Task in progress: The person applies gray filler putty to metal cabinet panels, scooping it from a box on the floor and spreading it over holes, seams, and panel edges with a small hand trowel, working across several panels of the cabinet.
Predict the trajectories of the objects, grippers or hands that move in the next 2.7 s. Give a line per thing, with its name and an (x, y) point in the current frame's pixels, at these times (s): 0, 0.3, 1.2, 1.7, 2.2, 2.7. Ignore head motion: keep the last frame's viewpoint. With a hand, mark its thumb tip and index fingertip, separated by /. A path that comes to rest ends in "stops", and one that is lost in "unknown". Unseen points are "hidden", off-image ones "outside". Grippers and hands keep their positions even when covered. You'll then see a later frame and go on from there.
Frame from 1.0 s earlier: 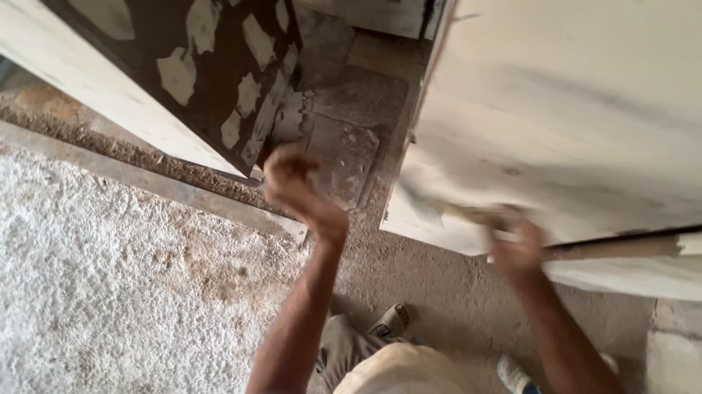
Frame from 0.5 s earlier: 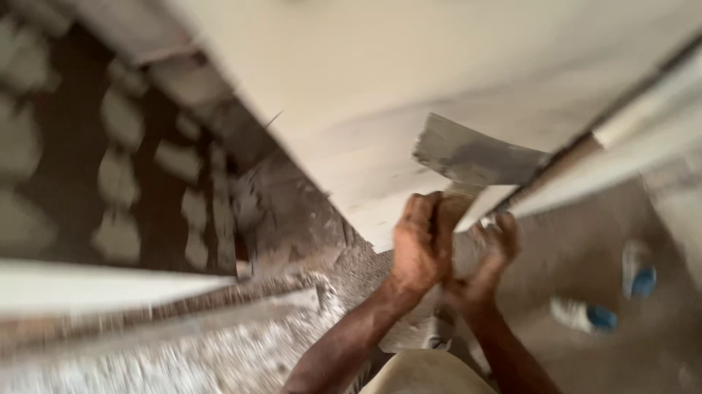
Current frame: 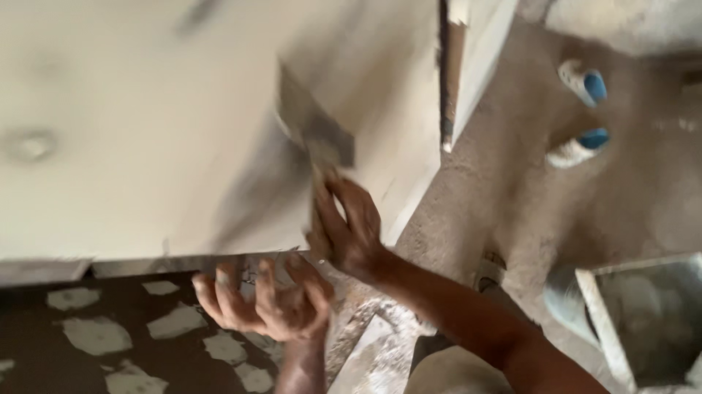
small metal putty trowel: (318, 151) (395, 49) (423, 161) (437, 175) (432, 188) (404, 239)
left hand: (295, 254)/(273, 251) (331, 174)/(296, 153) (403, 188)/(388, 157) (416, 199)/(414, 168) (410, 215)/(404, 188) (386, 296)/(381, 277)
right hand: (312, 211)/(325, 181) (374, 113)/(401, 77) (413, 183)/(418, 168) (435, 180)/(439, 171) (433, 186)/(435, 183) (399, 235)/(406, 228)

